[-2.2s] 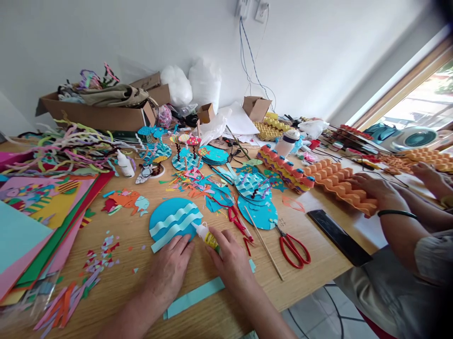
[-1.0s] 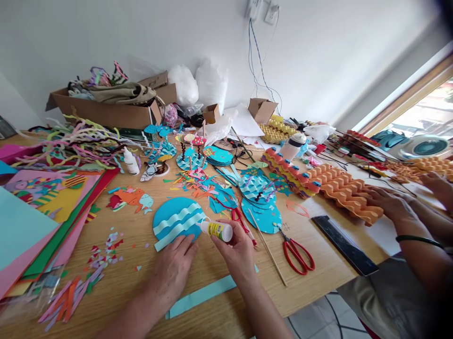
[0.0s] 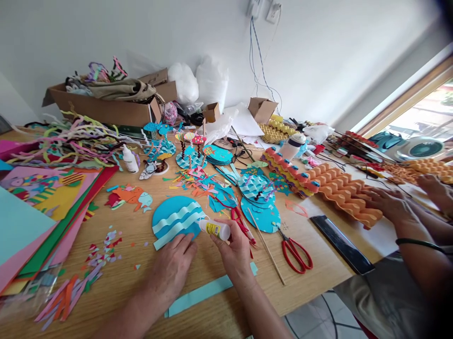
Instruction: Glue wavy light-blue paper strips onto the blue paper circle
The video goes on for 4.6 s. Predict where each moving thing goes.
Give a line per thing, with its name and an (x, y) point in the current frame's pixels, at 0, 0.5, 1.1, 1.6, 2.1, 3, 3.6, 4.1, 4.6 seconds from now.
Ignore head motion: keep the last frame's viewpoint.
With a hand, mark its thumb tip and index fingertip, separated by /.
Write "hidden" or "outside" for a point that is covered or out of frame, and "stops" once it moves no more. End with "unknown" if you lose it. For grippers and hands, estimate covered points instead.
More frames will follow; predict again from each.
white glue bottle with yellow label: (215, 229) (215, 230) (216, 234) (214, 236) (212, 237) (212, 239) (212, 237) (212, 235) (215, 234)
right hand: (212, 233)/(215, 224) (210, 236)/(212, 225) (214, 239)/(217, 230) (215, 242)/(213, 231) (214, 243)/(211, 229) (214, 245)/(210, 232) (214, 245)/(213, 232) (213, 241)/(213, 232) (213, 242)/(217, 232)

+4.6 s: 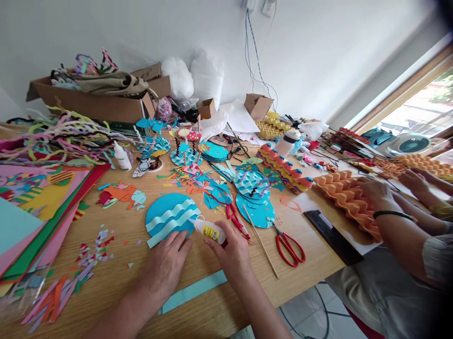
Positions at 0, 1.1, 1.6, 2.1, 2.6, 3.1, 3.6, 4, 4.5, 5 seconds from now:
right hand: (207, 239)/(211, 228) (208, 242)/(205, 231) (207, 245)/(201, 231) (205, 243)/(198, 231) (209, 245)/(193, 233) (204, 240)/(198, 225) (205, 241)/(194, 231) stops

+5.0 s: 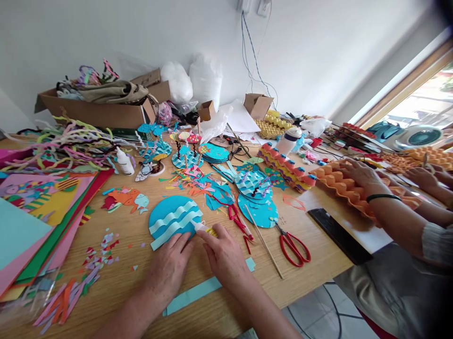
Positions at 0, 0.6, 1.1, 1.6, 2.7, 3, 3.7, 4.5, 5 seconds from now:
white glue bottle with yellow label: (205, 231) (228, 229) (182, 177) (148, 174) (152, 177) stops
wooden skewer: (265, 242) (265, 242) (265, 242) hidden (262, 237) (276, 229) (218, 237) (211, 237) (210, 239)
wavy light-blue paper strip: (176, 227) (176, 227) (176, 227) (176, 227) (176, 227) (175, 225) (188, 217) stops
left hand: (183, 250)/(195, 241) (183, 251)/(194, 244) (186, 252)/(196, 245) (191, 252)/(194, 248) (168, 213)/(173, 211) (172, 215)/(176, 216) (188, 220)/(192, 214) (184, 220)/(190, 214) (183, 221)/(191, 213)
right hand: (206, 242)/(195, 232) (229, 237)/(228, 218) (185, 187)/(184, 177) (145, 187)/(146, 175) (267, 244)/(267, 248) (279, 242)/(278, 247) (228, 257)/(219, 252) (224, 256)/(213, 253) (222, 256)/(211, 253)

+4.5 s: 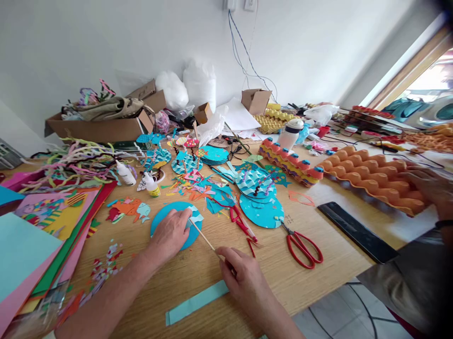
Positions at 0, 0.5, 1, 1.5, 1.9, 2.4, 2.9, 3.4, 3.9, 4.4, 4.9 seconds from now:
wavy light-blue paper strip: (190, 222) (191, 221) (193, 220) (193, 220) (194, 219) (188, 225) (184, 227) (177, 233) stops
left hand: (184, 226)/(190, 220) (184, 227)/(191, 218) (185, 227)/(192, 223) (187, 228)/(192, 226) (187, 228)/(192, 227) (183, 227)/(186, 227) (180, 224)/(185, 227) (181, 255)/(195, 248) (187, 254)/(198, 243) stops

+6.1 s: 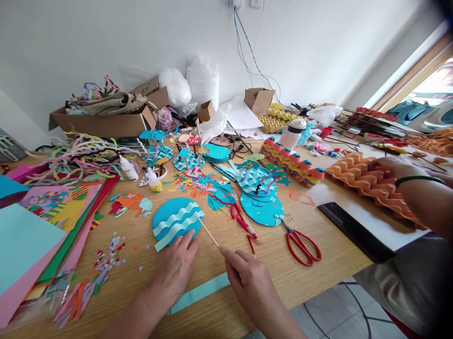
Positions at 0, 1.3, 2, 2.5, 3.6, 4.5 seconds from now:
white glue bottle with yellow label: (154, 181) (154, 181) (154, 181) (154, 181) (168, 193) (200, 257)
wooden skewer: (217, 245) (200, 258) (223, 238) (264, 237) (272, 250) (272, 250)
left hand: (188, 253)/(199, 242) (153, 251)/(170, 248) (153, 248)/(164, 247) (137, 203)/(136, 190) (171, 195)/(166, 182) (148, 258)/(171, 245)
right hand: (229, 261)/(215, 250) (215, 276)/(202, 266) (235, 258)/(226, 244) (270, 249)/(264, 241) (227, 246)/(228, 224) (202, 266)/(199, 249)

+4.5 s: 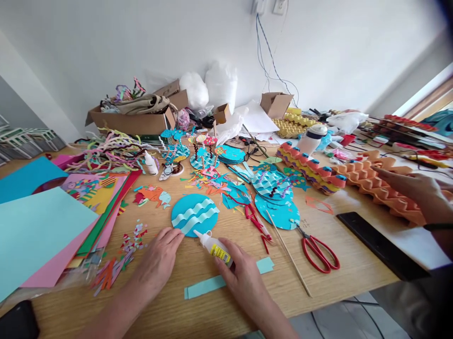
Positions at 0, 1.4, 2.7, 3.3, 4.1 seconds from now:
white glue bottle with yellow label: (216, 250) (206, 247) (218, 241) (211, 238) (208, 247)
right hand: (219, 258)/(215, 242) (208, 255)/(207, 240) (216, 247)/(220, 235) (211, 242)/(213, 233) (207, 256)/(203, 238)

